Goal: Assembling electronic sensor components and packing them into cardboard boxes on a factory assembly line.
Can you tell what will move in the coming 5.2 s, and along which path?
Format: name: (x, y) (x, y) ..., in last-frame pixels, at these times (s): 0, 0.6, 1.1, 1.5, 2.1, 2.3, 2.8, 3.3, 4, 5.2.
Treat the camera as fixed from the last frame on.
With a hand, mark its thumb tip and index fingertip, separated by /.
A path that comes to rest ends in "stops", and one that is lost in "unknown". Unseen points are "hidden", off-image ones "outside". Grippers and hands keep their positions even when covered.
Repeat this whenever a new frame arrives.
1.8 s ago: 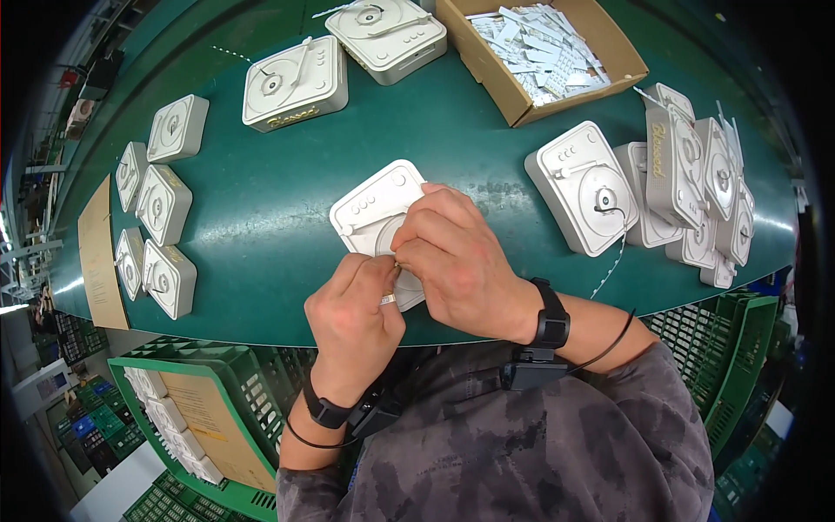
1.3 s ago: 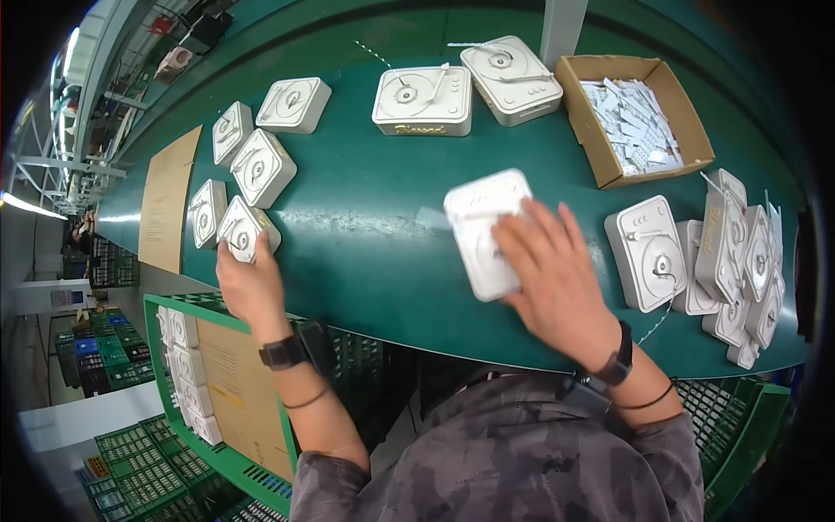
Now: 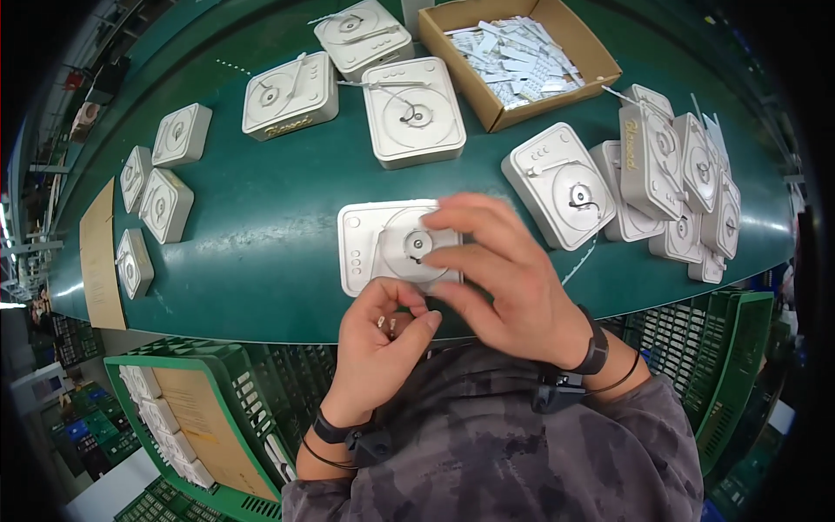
white turntable-style device: (398, 247) (398, 245) (391, 248) (393, 243) (394, 244) (395, 244) (395, 245) (394, 247) (392, 246) (442, 201)
white turntable-style device: (166, 205) (166, 205) (166, 205) (166, 205) (166, 205) (166, 205) (166, 205) (166, 205) (166, 205) (189, 212)
narrow white label strip: hidden (410, 329) (378, 272) (383, 275) (394, 278) (399, 279) hidden hidden hidden (409, 270)
left hand: (428, 316)/(416, 303) (428, 333)/(408, 305) (379, 275)/(376, 265) (384, 284)/(381, 272) (387, 286)/(385, 277) (392, 288)/(390, 277) (395, 287)/(399, 282) (398, 278)/(400, 275) (395, 283)/(403, 274) (212, 231)/(192, 234)
right hand: (450, 290)/(440, 263) (431, 317)/(436, 308) (416, 271)/(415, 256) (412, 277)/(412, 265) (422, 279)/(410, 270) (424, 277)/(410, 269) (422, 286)/(418, 266) (424, 281)/(420, 267) (428, 278)/(421, 268) (467, 274)/(457, 214)

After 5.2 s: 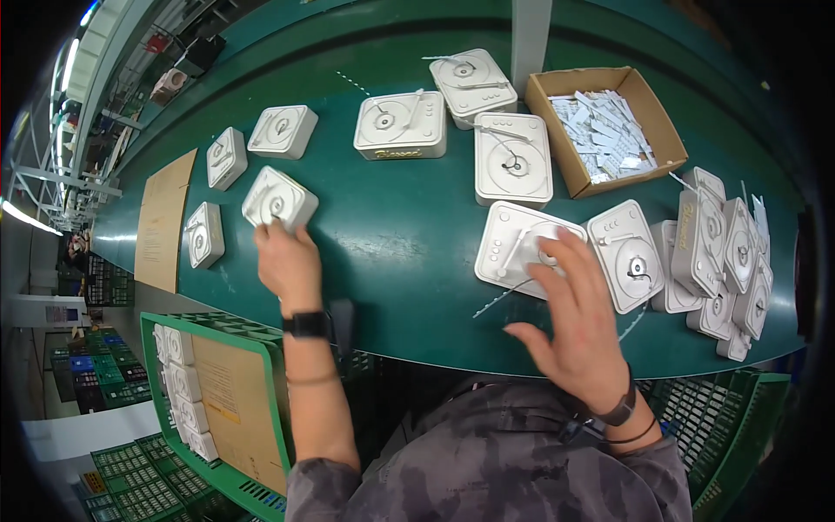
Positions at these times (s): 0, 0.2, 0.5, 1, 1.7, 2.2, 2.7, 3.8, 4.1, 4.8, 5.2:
white turntable-style device: (279, 202) (348, 236) (359, 242) (359, 242) (384, 253) (383, 277) (390, 272) stops
narrow white label strip: (492, 304) (498, 296) (507, 283) stops
narrow white label strip: hidden hidden (412, 362) (397, 350) (384, 288) (379, 300) (387, 296) (388, 293) (395, 291) stops
left hand: (299, 227)/(277, 223) (371, 290)/(348, 272) (345, 336)/(400, 292) (411, 343)/(403, 324) (380, 290)/(376, 288) (379, 306)/(379, 301) (384, 304)/(382, 297) (386, 301)/(383, 292) (390, 301)/(390, 293) stops
right hand: (535, 318)/(542, 264) (471, 334)/(468, 298) (423, 366)/(417, 351) (414, 333)/(421, 335) (412, 253)/(412, 251) (404, 288)/(417, 280) (403, 310)/(412, 292) (411, 291)/(411, 285) stops

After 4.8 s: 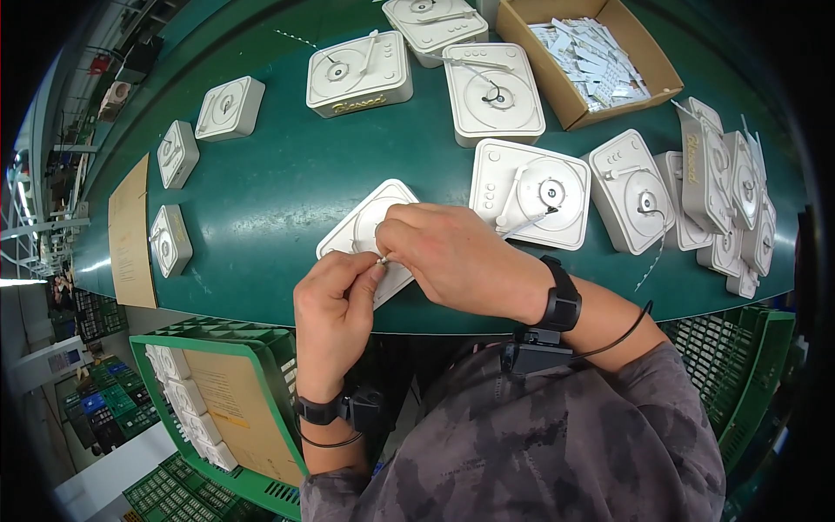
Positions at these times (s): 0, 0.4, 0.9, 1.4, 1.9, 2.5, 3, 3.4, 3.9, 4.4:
white turntable-style device: (369, 239) (369, 239) (369, 238) (372, 235) (373, 235) (362, 243) (352, 249) (433, 42) (470, 23) (470, 23)
white turntable-style device: (230, 108) (230, 108) (230, 108) (230, 108) (230, 108) (230, 108) (233, 104) (278, 130) (280, 143) (280, 143)
narrow white label strip: (381, 260) (383, 263) (381, 260) (374, 264) (380, 271) (358, 284) (312, 289) (304, 208) (302, 113) (310, 23)
left hand: (373, 273)/(376, 263) (375, 271)/(377, 263) (374, 271)/(378, 263) (374, 273)/(376, 263) (378, 274)/(380, 269) (365, 285)/(355, 257) (254, 107)/(201, 110) (314, 157)/(274, 136) (192, 168)/(154, 171) (184, 176)/(160, 187)
right hand: (400, 257)/(397, 251) (404, 259)/(398, 253) (403, 262)/(399, 253) (403, 261)/(399, 255) (413, 268)/(404, 261) (411, 286)/(386, 244) (399, 259)/(377, 240) (460, 100)/(468, 48) (572, 141)/(579, 102) (755, 257)/(777, 260)

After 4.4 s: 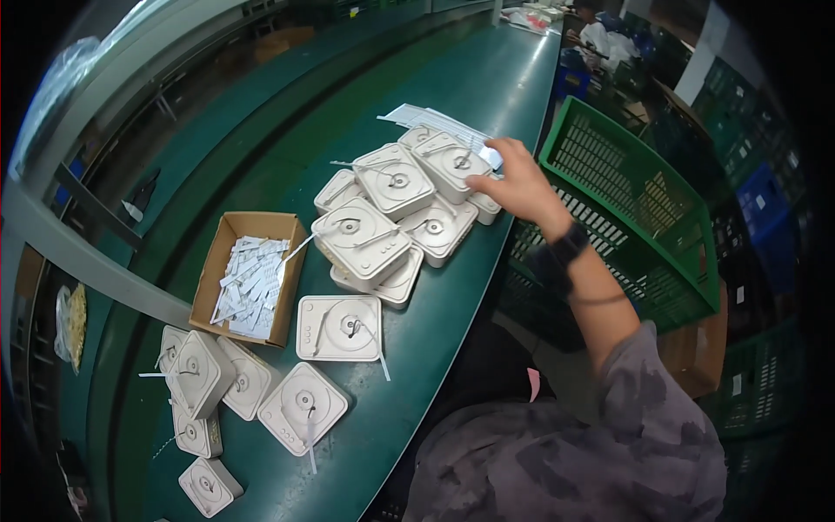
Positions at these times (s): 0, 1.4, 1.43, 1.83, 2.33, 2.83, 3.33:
white turntable-style device: (450, 164) (584, 274) (580, 278) (578, 270) stops
white turntable-style device: (393, 180) (387, 166) (387, 157) (616, 181) (596, 332) (613, 285) (634, 194)
white turntable-style device: (485, 205) (485, 205) (485, 205) (485, 205) (485, 205) (485, 205) (540, 170)
white turntable-style device: (438, 228) (438, 228) (438, 228) (438, 228) (438, 228) (436, 246) (449, 252)
left hand: outside (365, 186)/(315, 182) (362, 177)/(313, 179) (624, 218)/(607, 176) (572, 215)/(565, 181) (460, 280)/(423, 241) (468, 282)/(429, 243)
right hand: (476, 184)/(494, 147) (570, 280)/(594, 281) (564, 282)/(588, 283) (620, 226)/(601, 243) (599, 318)/(598, 316) (553, 197)/(540, 166) (556, 198)/(559, 164)

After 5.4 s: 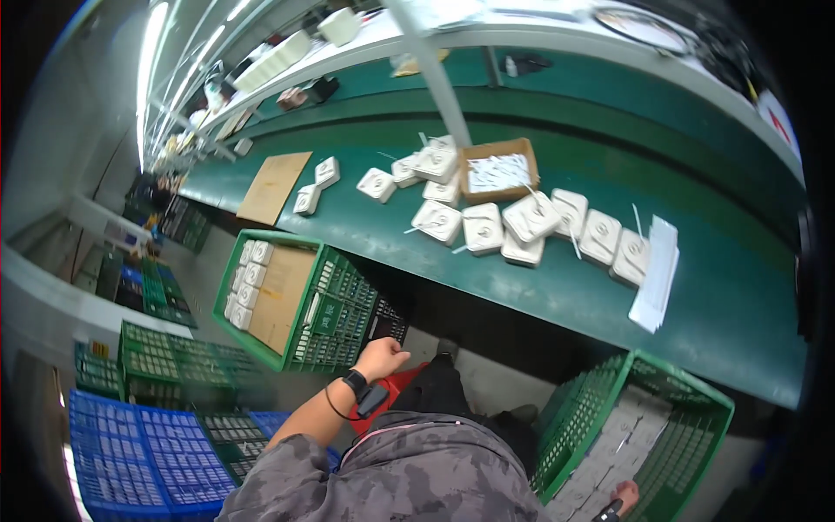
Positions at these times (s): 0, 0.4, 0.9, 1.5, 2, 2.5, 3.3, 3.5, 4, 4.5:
flat cardboard sheet: (273, 187) (273, 187) (277, 190) (270, 153) (365, 99) (626, 372) (597, 481) (606, 470) (589, 451) (601, 459)
left hand: (411, 353)/(401, 350) (306, 240)/(295, 248) (280, 222)/(277, 243) (297, 167)/(306, 169) (335, 171)/(348, 175) (459, 168)/(484, 190) (660, 391)/(645, 368) (656, 397)/(643, 373) (618, 394)/(608, 369) (650, 440)/(642, 442)
right hand: (627, 485)/(626, 483) (625, 341)/(633, 340) (453, 247)/(463, 250) (386, 211)/(393, 216) (403, 159)/(388, 174) (596, 447)/(613, 430) (539, 485)/(541, 471) (525, 498)/(531, 486) outside/(532, 519) (601, 495)/(606, 487)

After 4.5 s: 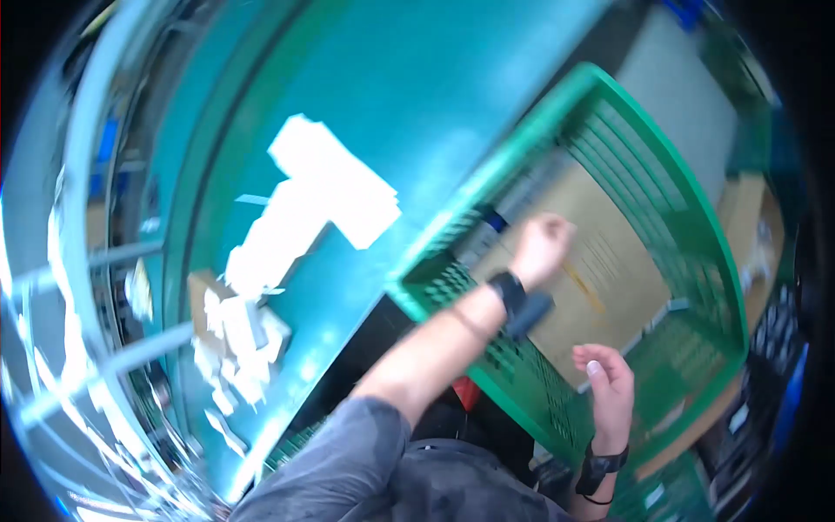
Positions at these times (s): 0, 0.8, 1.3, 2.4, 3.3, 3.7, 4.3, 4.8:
white turntable-style device: hidden (240, 316) (434, 305) (570, 197) stops
white turntable-style device: hidden (275, 215) (556, 184) hidden (544, 166) stops
white turntable-style device: (246, 260) (246, 260) (246, 260) (246, 260) (266, 257) (274, 264) (355, 266) (612, 224)
white turntable-style device: (257, 346) (257, 346) (257, 346) (242, 336) (273, 331) (282, 340) (261, 336) (552, 264)
left hand: (566, 223)/(563, 231) (250, 325)/(219, 316) (453, 355)/(420, 277) (272, 329)/(223, 335) (299, 335)/(256, 321) (306, 346)/(265, 332) (291, 355)/(233, 327) (554, 305)/(572, 256)
right hand: (589, 365)/(583, 351) (288, 259)/(295, 193) (525, 200)/(571, 196) (542, 175)/(544, 160) (287, 293)/(279, 239) (295, 294)/(289, 247) (356, 313)/(396, 238) (581, 243)/(610, 226)

